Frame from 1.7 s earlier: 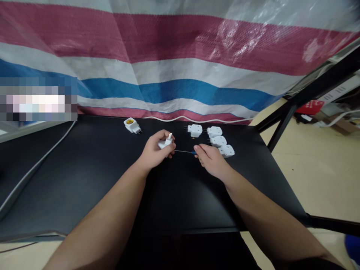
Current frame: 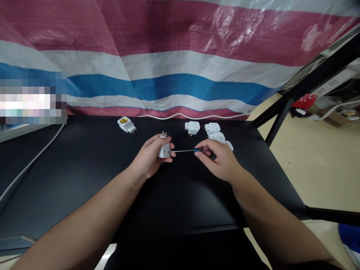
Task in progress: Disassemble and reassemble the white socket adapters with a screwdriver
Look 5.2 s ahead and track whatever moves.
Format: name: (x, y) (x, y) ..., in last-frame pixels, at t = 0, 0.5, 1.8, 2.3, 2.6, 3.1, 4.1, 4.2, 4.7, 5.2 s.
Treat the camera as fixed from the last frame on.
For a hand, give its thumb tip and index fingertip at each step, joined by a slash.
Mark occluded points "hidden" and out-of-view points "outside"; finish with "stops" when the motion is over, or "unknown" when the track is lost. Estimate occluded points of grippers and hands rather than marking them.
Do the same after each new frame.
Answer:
white socket adapter: (164, 149) (165, 149) (161, 144) (161, 144) (161, 147) (162, 149) (157, 148) (160, 148) (162, 148) (141, 127)
blue-handled screwdriver: (192, 151) (191, 151) (190, 154) (190, 155) (190, 158) (189, 159) (188, 159) (188, 157) (186, 158) (183, 159)
left hand: (171, 139)/(170, 139) (172, 141)/(171, 139) (174, 142)/(169, 140) (172, 145)/(168, 141) (173, 148)/(170, 144) (173, 150)/(170, 144) (165, 148)/(169, 144) (160, 139)/(168, 140) (160, 144)/(169, 144) (133, 115)/(137, 122)
right hand: (196, 152)/(195, 150) (195, 153)/(193, 150) (192, 152)/(198, 159) (190, 153)/(198, 161) (189, 155)/(195, 162) (188, 155)/(194, 164) (188, 154)/(192, 164) (187, 159)/(192, 162) (186, 155)/(195, 161) (183, 161)/(189, 163)

